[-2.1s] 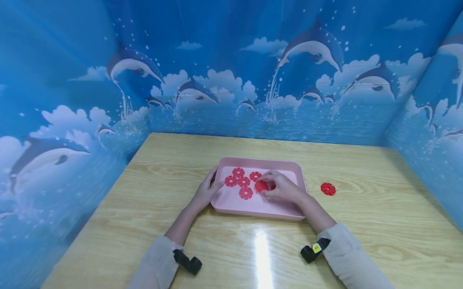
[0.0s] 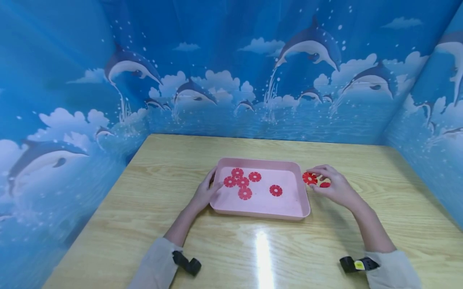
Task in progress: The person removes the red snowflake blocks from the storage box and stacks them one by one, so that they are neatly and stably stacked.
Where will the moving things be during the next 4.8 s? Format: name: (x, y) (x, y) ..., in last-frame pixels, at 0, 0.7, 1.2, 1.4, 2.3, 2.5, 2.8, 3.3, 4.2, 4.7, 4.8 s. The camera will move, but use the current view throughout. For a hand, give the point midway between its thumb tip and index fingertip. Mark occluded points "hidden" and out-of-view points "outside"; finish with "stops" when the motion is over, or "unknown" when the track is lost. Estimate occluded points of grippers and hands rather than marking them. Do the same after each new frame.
red snowflake block: (310, 178) (330, 180) (331, 184) (331, 185) (328, 186) stops
right hand: (309, 179) (328, 181) (331, 185) (330, 186) (328, 186) (327, 187) (327, 187) (327, 187) (327, 186) (323, 183) (320, 181)

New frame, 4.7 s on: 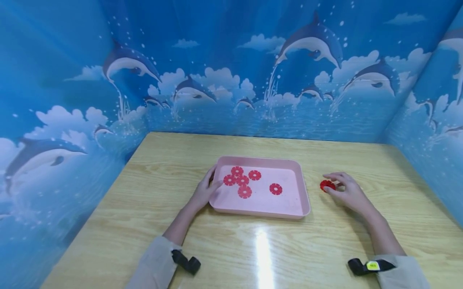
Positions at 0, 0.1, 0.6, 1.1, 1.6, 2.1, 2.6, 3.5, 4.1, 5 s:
red snowflake block: (255, 175) (255, 175) (255, 175) (255, 175) (255, 175) (255, 175) (255, 175) (267, 174) (279, 176) (308, 177)
right hand: (324, 182) (320, 180) (288, 179) (264, 175) (253, 173) (253, 174) (253, 174) (265, 173) (278, 176) (307, 177)

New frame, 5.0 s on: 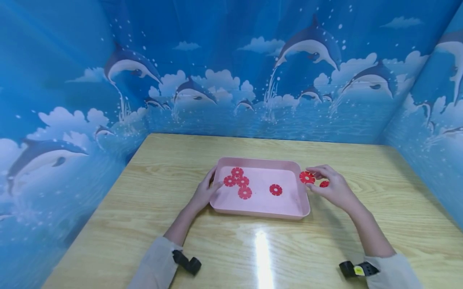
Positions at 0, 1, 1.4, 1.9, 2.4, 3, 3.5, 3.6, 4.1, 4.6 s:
red snowflake block: (307, 177) (333, 179) (332, 183) (330, 185) stops
right hand: (307, 177) (333, 179) (332, 182) (330, 183) (329, 184) (329, 184) (329, 184) (329, 185) (329, 184) (321, 175)

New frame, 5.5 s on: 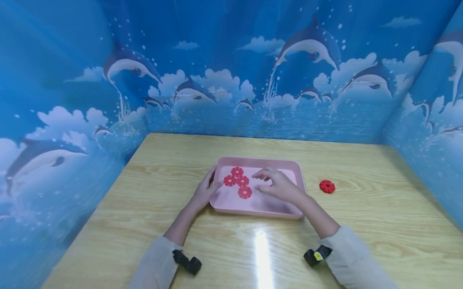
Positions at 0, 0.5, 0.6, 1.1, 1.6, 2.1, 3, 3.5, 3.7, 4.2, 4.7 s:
red snowflake block: (245, 192) (245, 192) (245, 192) (244, 192) (245, 193) (246, 193) (265, 185) (285, 181) (293, 180) (313, 178) (327, 179)
right hand: (254, 183) (244, 191) (244, 192) (243, 193) (244, 194) (245, 194) (266, 186) (285, 183) (294, 182) (314, 179) (328, 180)

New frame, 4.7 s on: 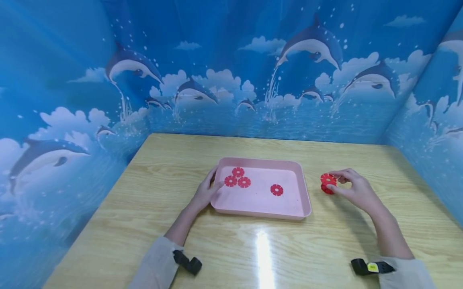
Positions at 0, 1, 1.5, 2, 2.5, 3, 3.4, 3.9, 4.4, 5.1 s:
right hand: (329, 180) (333, 184) (331, 185) (331, 185) (331, 185) (331, 184) (332, 180) (303, 177) (263, 180) (243, 183)

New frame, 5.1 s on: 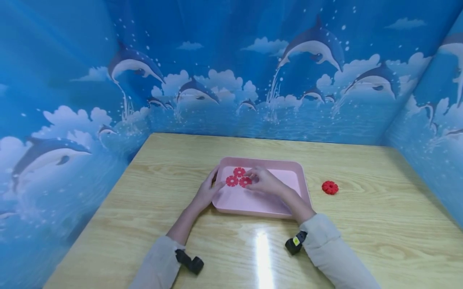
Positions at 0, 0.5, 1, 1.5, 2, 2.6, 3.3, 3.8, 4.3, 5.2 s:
red snowflake block: (245, 182) (245, 182) (246, 183) (250, 182) (261, 180) (283, 178) (315, 174) (331, 172) (335, 177) (334, 185)
right hand: (244, 183) (244, 183) (245, 184) (248, 183) (261, 182) (282, 180) (314, 176) (329, 173) (334, 177) (333, 184)

